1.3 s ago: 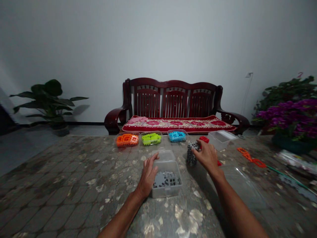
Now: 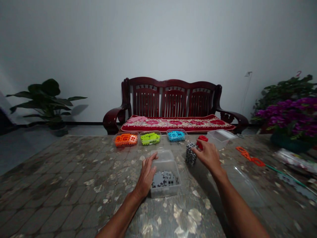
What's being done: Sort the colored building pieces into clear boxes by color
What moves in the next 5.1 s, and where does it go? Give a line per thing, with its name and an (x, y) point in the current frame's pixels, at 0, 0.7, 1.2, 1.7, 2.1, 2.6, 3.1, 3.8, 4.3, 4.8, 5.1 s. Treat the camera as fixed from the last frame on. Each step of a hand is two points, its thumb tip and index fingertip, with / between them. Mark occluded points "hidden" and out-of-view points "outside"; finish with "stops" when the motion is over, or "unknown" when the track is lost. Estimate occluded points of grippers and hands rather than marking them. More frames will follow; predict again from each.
gray building piece: (191, 145) (173, 158) hidden hidden hidden hidden hidden hidden hidden hidden hidden
gray building piece: hidden (191, 145) (191, 145) (191, 146) (191, 146) (170, 162) hidden hidden hidden hidden hidden
gray building piece: hidden hidden hidden hidden hidden (192, 147) (191, 147) (191, 146) (166, 164) (165, 175) hidden
right hand: (193, 147)/(196, 141) (177, 163)/(176, 152) (182, 156)/(179, 151) (192, 150)/(195, 142) (192, 150)/(196, 140) (175, 167)/(173, 150) (187, 153)/(184, 147) (193, 151)/(195, 143) (172, 170)/(168, 157) (176, 163)/(171, 158) (165, 175)/(162, 165)

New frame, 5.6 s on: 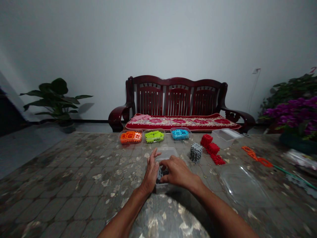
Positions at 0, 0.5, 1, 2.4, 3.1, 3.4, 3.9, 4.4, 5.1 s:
gray building piece: (196, 146) (196, 146) (196, 146) (179, 157) hidden hidden hidden hidden hidden
gray building piece: hidden hidden hidden (197, 146) (196, 147) (195, 147) (186, 147) (167, 171) (163, 175)
right hand: (162, 182)/(160, 170) (165, 176)/(162, 171) (172, 157)/(168, 155) (183, 162)/(180, 154) (195, 151)/(196, 144) (196, 151)/(197, 144) (189, 153)/(188, 145) (173, 177)/(167, 163) (196, 148)/(200, 142)

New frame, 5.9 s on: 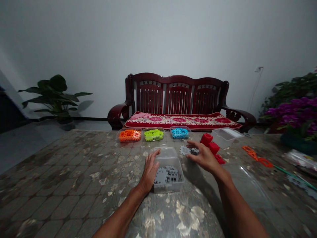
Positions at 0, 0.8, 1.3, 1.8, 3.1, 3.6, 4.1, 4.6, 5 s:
gray building piece: hidden (196, 148) (194, 149) (178, 158) hidden hidden hidden hidden hidden
gray building piece: hidden hidden hidden hidden (194, 150) (172, 163) hidden hidden hidden
right hand: (187, 155)/(187, 142) (194, 149)/(192, 144) (196, 151)/(197, 147) (182, 165)/(178, 153) (196, 151)/(199, 144) (177, 168)/(173, 156) (187, 152)/(185, 145) (195, 152)/(198, 147) (192, 152)/(191, 146)

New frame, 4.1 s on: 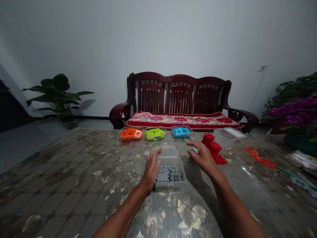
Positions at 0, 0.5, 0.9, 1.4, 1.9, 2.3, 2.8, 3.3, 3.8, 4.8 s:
gray building piece: (195, 149) (196, 149) (192, 147) (173, 168) hidden hidden hidden hidden hidden hidden
gray building piece: hidden hidden hidden (197, 150) (197, 150) (196, 151) (173, 162) (166, 172) (166, 172) hidden
gray building piece: hidden hidden hidden hidden hidden hidden (197, 151) (197, 151) (196, 152) (173, 170)
right hand: (189, 151)/(186, 145) (197, 152)/(199, 147) (194, 152)/(193, 146) (179, 170)/(174, 159) (196, 153)/(197, 147) (197, 154)/(198, 149) (176, 169)/(173, 155) (190, 151)/(188, 146) (197, 155)/(199, 149) (183, 171)/(176, 162)

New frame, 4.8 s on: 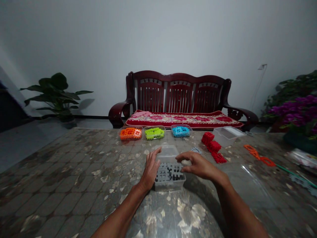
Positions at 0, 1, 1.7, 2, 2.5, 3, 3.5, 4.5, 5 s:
gray building piece: (196, 151) (195, 152) (170, 166) hidden hidden hidden hidden hidden hidden
gray building piece: hidden hidden (196, 152) (196, 152) (195, 152) (194, 149) (171, 168) hidden hidden
gray building piece: hidden hidden hidden hidden hidden hidden hidden (195, 153) (174, 159)
right hand: (183, 170)/(176, 161) (196, 156)/(197, 149) (177, 172)/(170, 159) (175, 165)/(168, 157) (195, 154)/(197, 149) (194, 154)/(194, 147) (181, 171)/(175, 158) (197, 156)/(198, 151) (179, 165)/(175, 156)

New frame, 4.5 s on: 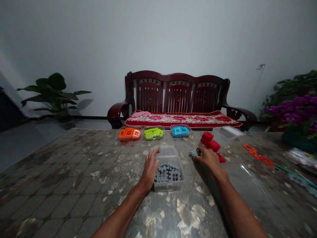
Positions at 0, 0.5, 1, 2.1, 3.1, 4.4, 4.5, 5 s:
gray building piece: (194, 153) (173, 159) hidden hidden hidden hidden hidden hidden
gray building piece: hidden hidden hidden hidden (194, 155) (176, 173) stops
right hand: (196, 156)/(198, 150) (178, 165)/(175, 156) (179, 157)/(176, 153) (177, 170)/(172, 156) (196, 159)/(195, 150) (194, 159)/(193, 151) (195, 161)/(194, 153) (197, 159)/(196, 151)

